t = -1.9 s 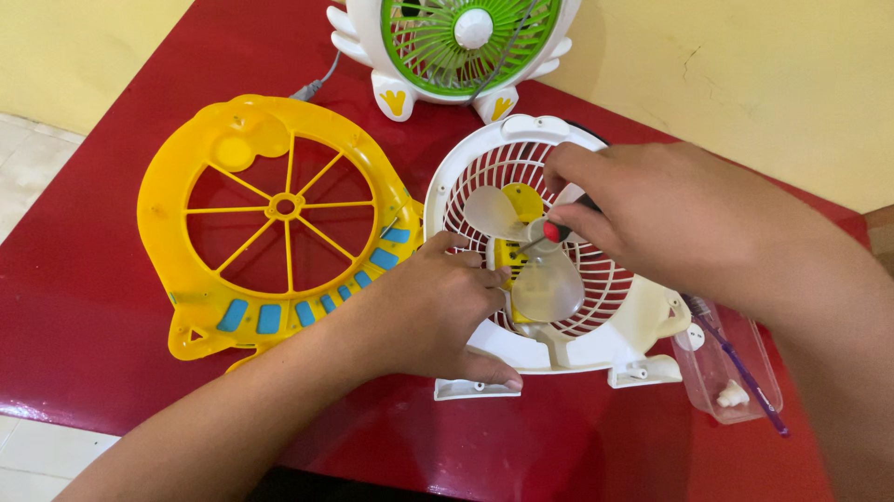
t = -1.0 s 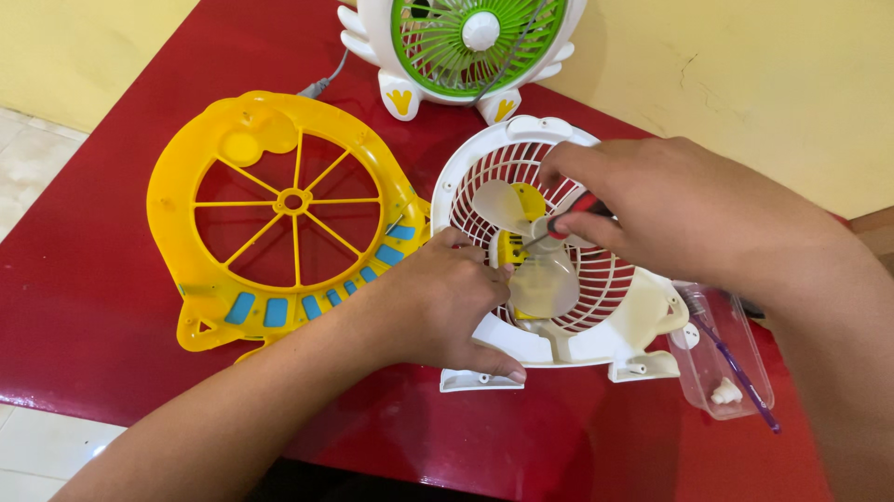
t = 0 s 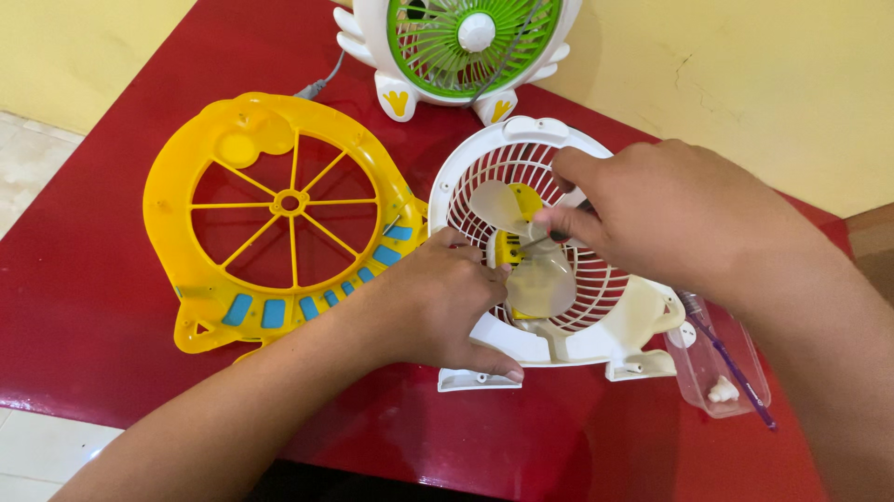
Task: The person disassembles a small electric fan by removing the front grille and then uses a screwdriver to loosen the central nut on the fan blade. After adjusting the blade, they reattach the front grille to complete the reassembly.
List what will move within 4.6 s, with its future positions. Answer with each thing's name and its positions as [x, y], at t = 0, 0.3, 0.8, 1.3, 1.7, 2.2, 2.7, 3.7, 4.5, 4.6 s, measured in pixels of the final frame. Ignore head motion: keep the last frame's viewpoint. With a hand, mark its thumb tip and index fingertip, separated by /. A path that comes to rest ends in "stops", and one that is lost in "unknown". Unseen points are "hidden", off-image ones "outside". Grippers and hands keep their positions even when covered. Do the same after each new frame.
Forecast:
red and black screwdriver: [563, 227] [569, 220] [569, 222] [570, 217] [566, 227] [568, 221] [570, 221] [563, 221] [559, 209] [563, 207]
right hand: [574, 228]/[571, 185] [565, 249]/[557, 189] [573, 225]/[571, 178] [577, 235]/[575, 177] [575, 227]/[575, 185] [580, 244]/[569, 206] [589, 241]/[576, 207] [574, 228]/[573, 192] [570, 221]/[556, 181] [586, 225]/[564, 198]

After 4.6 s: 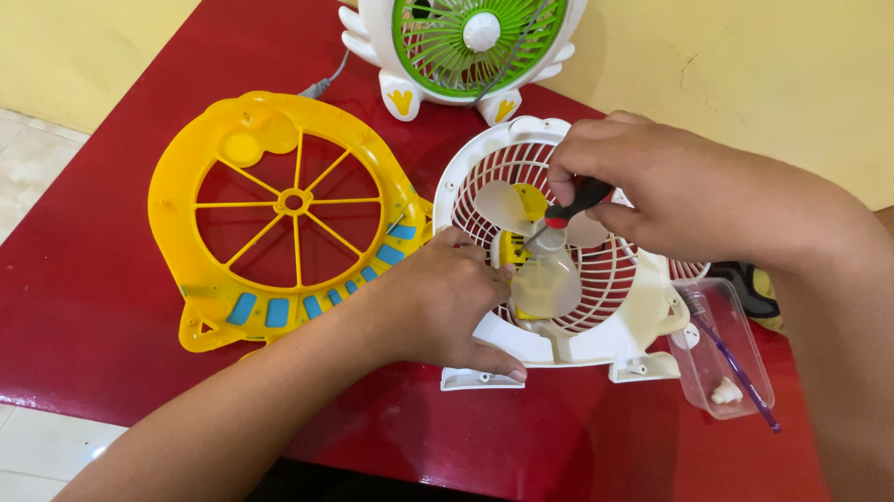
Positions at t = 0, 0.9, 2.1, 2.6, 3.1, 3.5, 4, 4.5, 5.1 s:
red and black screwdriver: [568, 208] [569, 215] [562, 230] [566, 225] [566, 214] [571, 215] [573, 226] [575, 223] [566, 223]
white fan rear housing: [543, 254] [545, 254] [546, 254] [548, 257] [547, 257] [549, 258] [553, 268] stops
left hand: [514, 383]/[496, 295] [513, 384]/[494, 298] [512, 383]/[490, 305] [515, 382]/[488, 308] [514, 384]/[482, 310] [519, 388]/[486, 312] [522, 399]/[491, 319] [521, 406]/[501, 323] [519, 402]/[498, 318]
right hand: [591, 226]/[569, 199] [612, 222]/[578, 213] [558, 248]/[547, 180] [549, 222]/[542, 187] [553, 208]/[576, 180] [551, 213]/[548, 172] [543, 220]/[545, 189] [550, 228]/[570, 210] [547, 220]/[564, 203]

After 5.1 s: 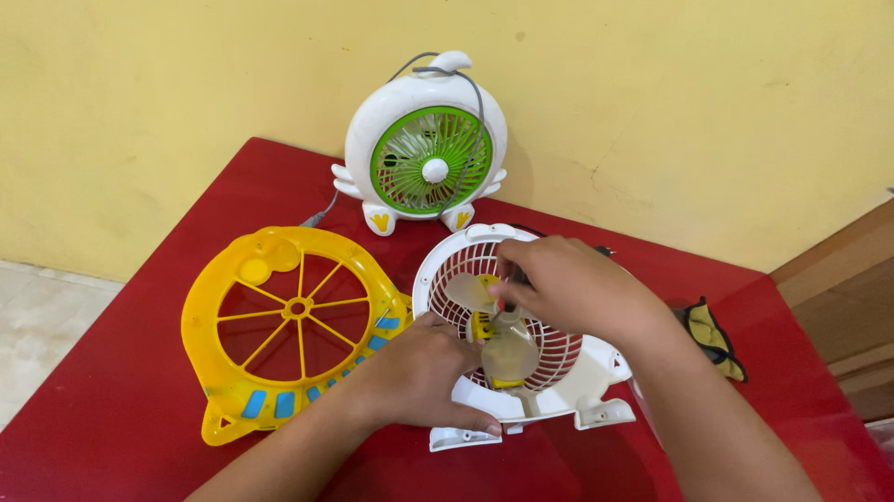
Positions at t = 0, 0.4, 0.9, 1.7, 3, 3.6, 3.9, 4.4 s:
red and black screwdriver: [508, 291] [511, 300] [504, 297] [511, 297] [511, 287] [528, 289] [537, 289] [521, 297]
left hand: [492, 442]/[471, 376] [493, 442]/[472, 376] [488, 440]/[465, 376] [491, 443]/[468, 377] [528, 314]/[515, 264] [537, 319]/[534, 302] [550, 260]/[559, 244] [581, 240]/[558, 282]
right hand: [493, 290]/[506, 277] [498, 319]/[487, 284] [489, 300]/[497, 291] [501, 303]/[510, 277] [554, 277]/[508, 215] [544, 306]/[550, 260] [537, 313]/[554, 266] [528, 322]/[549, 268]

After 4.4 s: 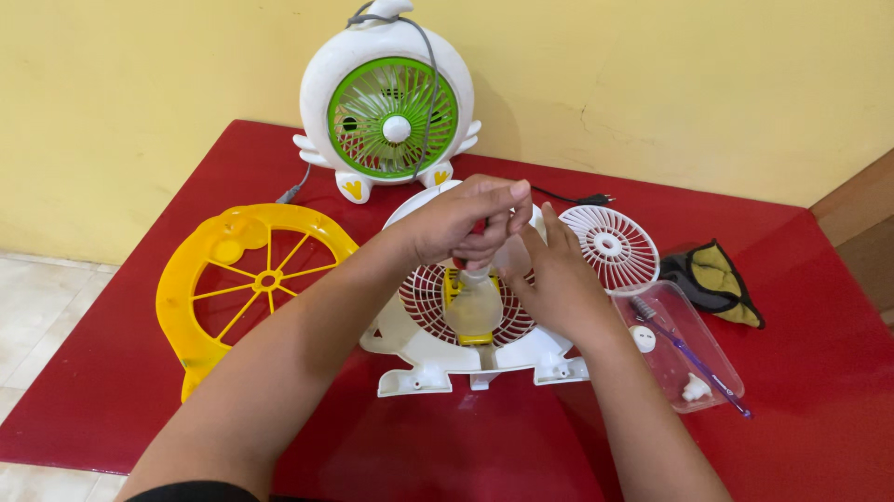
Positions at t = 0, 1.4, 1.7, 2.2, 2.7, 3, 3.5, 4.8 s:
red and black screwdriver: [468, 251] [456, 253] [457, 258] [460, 251] [463, 244] [465, 240] [491, 230] [571, 211]
left hand: [519, 183]/[507, 231] [469, 252]/[439, 244] [446, 249]/[452, 242] [445, 251]/[460, 250] [442, 248]/[476, 249] [424, 246]/[433, 199] [408, 303]/[406, 256] [382, 256]/[381, 240]
right hand: [503, 279]/[520, 221] [511, 280]/[522, 227] [510, 280]/[523, 226] [514, 277]/[526, 225] [464, 270]/[466, 167] [453, 268]/[442, 202] [460, 245]/[495, 211] [550, 208]/[589, 177]

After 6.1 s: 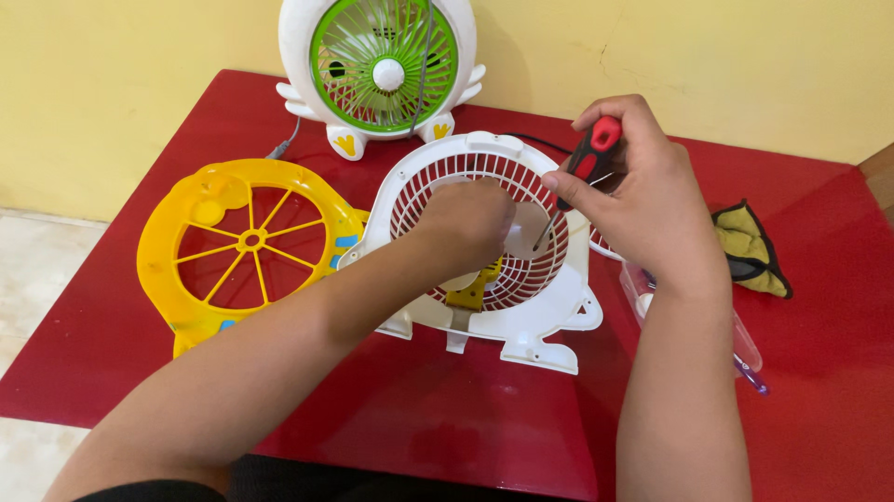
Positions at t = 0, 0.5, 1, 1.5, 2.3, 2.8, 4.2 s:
red and black screwdriver: [577, 173] [540, 179] [524, 181] [523, 180] [523, 191] [521, 192] [509, 189]
translucent fan blade: [492, 237] [484, 226] [477, 223] [475, 223] [475, 225] [476, 226] [450, 220]
left hand: [493, 236]/[491, 228] [478, 227]/[486, 219] [467, 243]/[484, 220] [465, 234]/[483, 218] [469, 242]/[485, 220] [470, 243]/[486, 221] [523, 174]/[530, 156]
right hand: [546, 180]/[584, 128] [514, 197]/[545, 145] [503, 197]/[526, 151] [498, 202]/[521, 157] [507, 198]/[524, 166] [502, 201]/[522, 167] [542, 231]/[544, 161]

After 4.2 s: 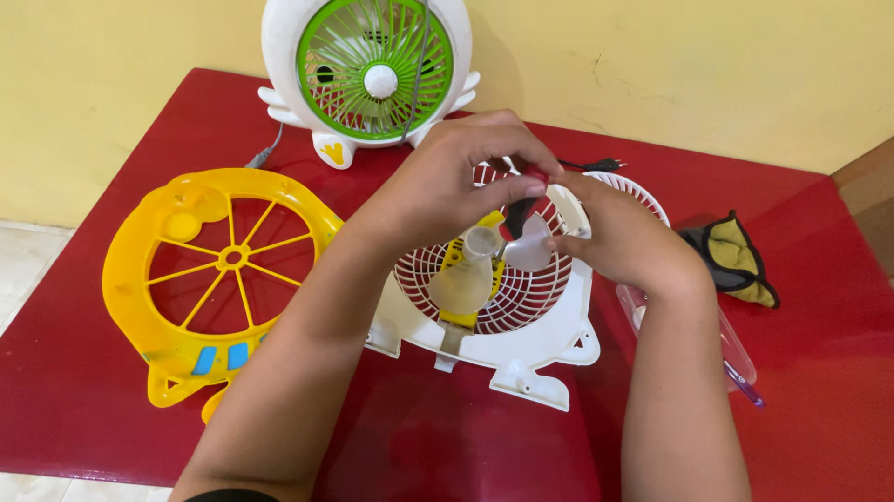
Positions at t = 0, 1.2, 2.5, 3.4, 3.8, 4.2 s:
red and black screwdriver: [520, 209] [500, 206] [518, 223] [530, 214] [513, 215] [522, 210]
left hand: [535, 194]/[542, 175] [522, 195]/[543, 155] [532, 220]/[549, 194] [538, 222]/[541, 191] [517, 206]/[549, 179] [550, 216]/[544, 184]
right hand: [546, 247]/[547, 173] [538, 210]/[537, 153] [516, 238]/[522, 127] [504, 238]/[530, 127] [534, 223]/[547, 111] [518, 226]/[540, 115]

